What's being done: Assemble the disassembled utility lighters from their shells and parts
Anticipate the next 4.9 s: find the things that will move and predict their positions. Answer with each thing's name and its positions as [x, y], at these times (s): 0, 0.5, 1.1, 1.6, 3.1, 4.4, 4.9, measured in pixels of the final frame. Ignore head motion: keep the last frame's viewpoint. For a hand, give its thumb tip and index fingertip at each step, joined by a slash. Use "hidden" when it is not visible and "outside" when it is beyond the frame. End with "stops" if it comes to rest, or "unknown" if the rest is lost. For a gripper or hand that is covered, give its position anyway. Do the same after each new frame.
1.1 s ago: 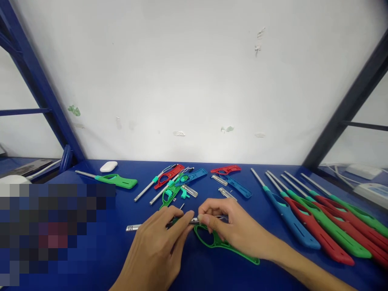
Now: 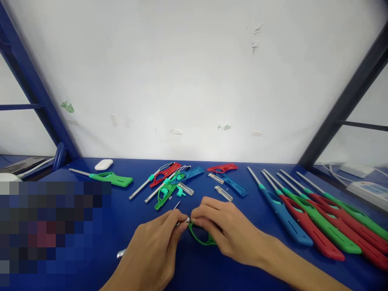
green lighter shell half: [206, 237] [200, 232] [202, 232] [202, 233] [208, 229] [206, 238] [205, 239]
metal lighter nozzle tube with wires: [153, 238] [151, 233] [156, 228] [156, 226] [157, 231] [147, 237] [146, 237]
left hand: [183, 221]/[189, 230] [176, 220]/[183, 224] [178, 224]/[184, 222] [177, 223]/[187, 226] [177, 225]/[188, 226] [165, 230]/[174, 243] [166, 227]/[181, 223]
right hand: [199, 220]/[192, 226] [190, 236]/[186, 222] [197, 224]/[186, 227] [198, 223]/[188, 226] [192, 239]/[187, 227] [204, 234]/[201, 234] [200, 232]/[201, 234]

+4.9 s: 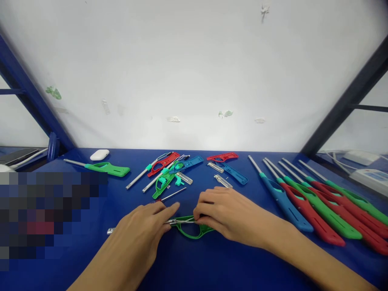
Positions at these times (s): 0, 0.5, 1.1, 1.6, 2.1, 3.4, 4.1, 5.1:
green lighter shell half: [202, 227] [205, 226] [210, 227] [210, 227] [214, 227] [211, 228] [206, 226] [210, 231]
metal lighter nozzle tube with wires: [142, 226] [143, 228] [145, 223] [146, 224] [147, 223] [145, 223] [150, 220] [146, 222]
teal plastic trigger: [179, 181] [179, 181] [179, 181] [179, 181] [179, 181] [179, 181] [176, 178] [198, 226]
left hand: [164, 216]/[179, 211] [167, 218]/[187, 221] [169, 218]/[183, 222] [174, 221]/[186, 222] [177, 218]/[188, 222] [168, 221]/[183, 225] [169, 203]/[175, 191] [165, 244]/[194, 228]
right hand: [198, 221]/[199, 222] [201, 215]/[199, 219] [206, 214]/[194, 210] [206, 222]/[200, 219] [208, 235]/[202, 227] [201, 190]/[200, 193] [179, 179]/[173, 180] [207, 239]/[213, 230]

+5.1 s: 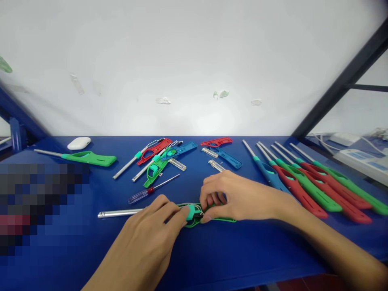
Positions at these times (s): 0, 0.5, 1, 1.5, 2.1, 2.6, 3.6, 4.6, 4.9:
metal lighter nozzle tube with wires: [137, 213] [136, 208] [138, 209] [137, 208] [137, 214] [136, 212] [137, 214] [129, 222] [132, 218]
teal plastic trigger: [192, 212] [182, 209] [191, 215] [184, 209] [194, 215] [193, 215] [193, 219] stops
left hand: [158, 232]/[188, 214] [156, 216]/[184, 205] [154, 225]/[189, 209] [149, 213]/[178, 206] [166, 212]/[188, 212] [162, 212]/[187, 214] [167, 218]/[190, 218] [171, 212]/[181, 220] [162, 216]/[185, 221]
right hand: [201, 224]/[208, 215] [202, 222]/[211, 216] [200, 221]/[201, 206] [203, 228]/[203, 206] [210, 234]/[195, 205] [209, 233]/[196, 210] [206, 236]/[195, 215] [203, 236]/[194, 214] [201, 236]/[190, 212]

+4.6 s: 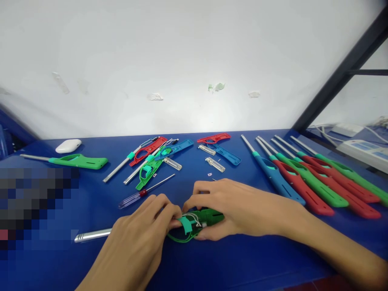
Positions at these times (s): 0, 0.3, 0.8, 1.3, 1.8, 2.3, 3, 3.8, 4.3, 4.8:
green lighter shell half: [200, 221] [200, 221] [199, 219] [198, 219] [198, 218] [196, 219] [194, 219] [193, 217] stops
metal lighter nozzle tube with wires: [118, 230] [121, 227] [121, 224] [114, 234] [114, 231] [113, 233] [118, 221] [113, 229] [119, 222] [120, 216]
teal plastic trigger: [187, 224] [187, 223] [187, 222] [188, 223] [185, 221] [185, 220] [185, 217] stops
left hand: [164, 217]/[176, 224] [153, 222]/[180, 226] [152, 218]/[180, 222] [153, 221]/[181, 225] [154, 221]/[179, 204] [142, 223]/[172, 221] [150, 209]/[169, 211] [152, 209]/[162, 210] [147, 209]/[164, 207] [143, 209]/[165, 213]
right hand: [198, 242]/[189, 217] [196, 243]/[185, 216] [197, 244]/[184, 215] [196, 243]/[183, 215] [194, 245]/[192, 215] [196, 240]/[177, 214] [193, 232]/[179, 211] stops

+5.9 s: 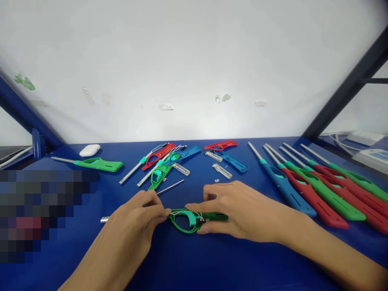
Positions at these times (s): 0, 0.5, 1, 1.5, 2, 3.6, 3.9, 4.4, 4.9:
green lighter shell half: [200, 219] [200, 219] [201, 219] [199, 219] [197, 219] [198, 220] [203, 220] [210, 218] [209, 218]
left hand: [164, 208]/[168, 218] [153, 208]/[168, 217] [161, 208]/[171, 212] [146, 210]/[170, 212] [148, 209]/[172, 208] [144, 215]/[176, 216] [145, 214]/[172, 219] [137, 225]/[172, 220] [135, 222]/[172, 209]
right hand: [199, 234]/[185, 211] [199, 233]/[185, 211] [200, 234]/[185, 211] [201, 234]/[186, 212] [200, 232]/[185, 212] [198, 232]/[182, 211] [198, 236]/[185, 211] [222, 157]/[224, 169] [219, 166]/[220, 168]

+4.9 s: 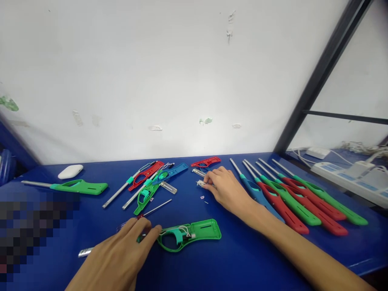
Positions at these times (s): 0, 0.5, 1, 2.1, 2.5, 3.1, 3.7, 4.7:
green lighter shell half: [191, 234] [183, 239] stops
clear lighter fuel tank: [204, 185] [211, 180] [204, 195] [191, 216] [184, 226] [182, 232] [182, 235] [180, 244]
small white plastic clip: [202, 197] [202, 197] hidden [171, 222] [175, 227] [176, 228] [178, 234] hidden
left hand: [120, 250]/[159, 233] [121, 242]/[150, 223] [133, 232]/[157, 211] [168, 227]/[171, 231] [171, 229]/[172, 239] [170, 232]/[174, 240] [172, 233]/[175, 250] [160, 245]/[170, 269]
right hand: [204, 183]/[206, 186] [204, 181]/[207, 182] [201, 196]/[205, 201] [173, 237]/[181, 228] [176, 232]/[180, 237] [179, 231]/[189, 244] [178, 236]/[189, 250] [177, 243]/[187, 251]

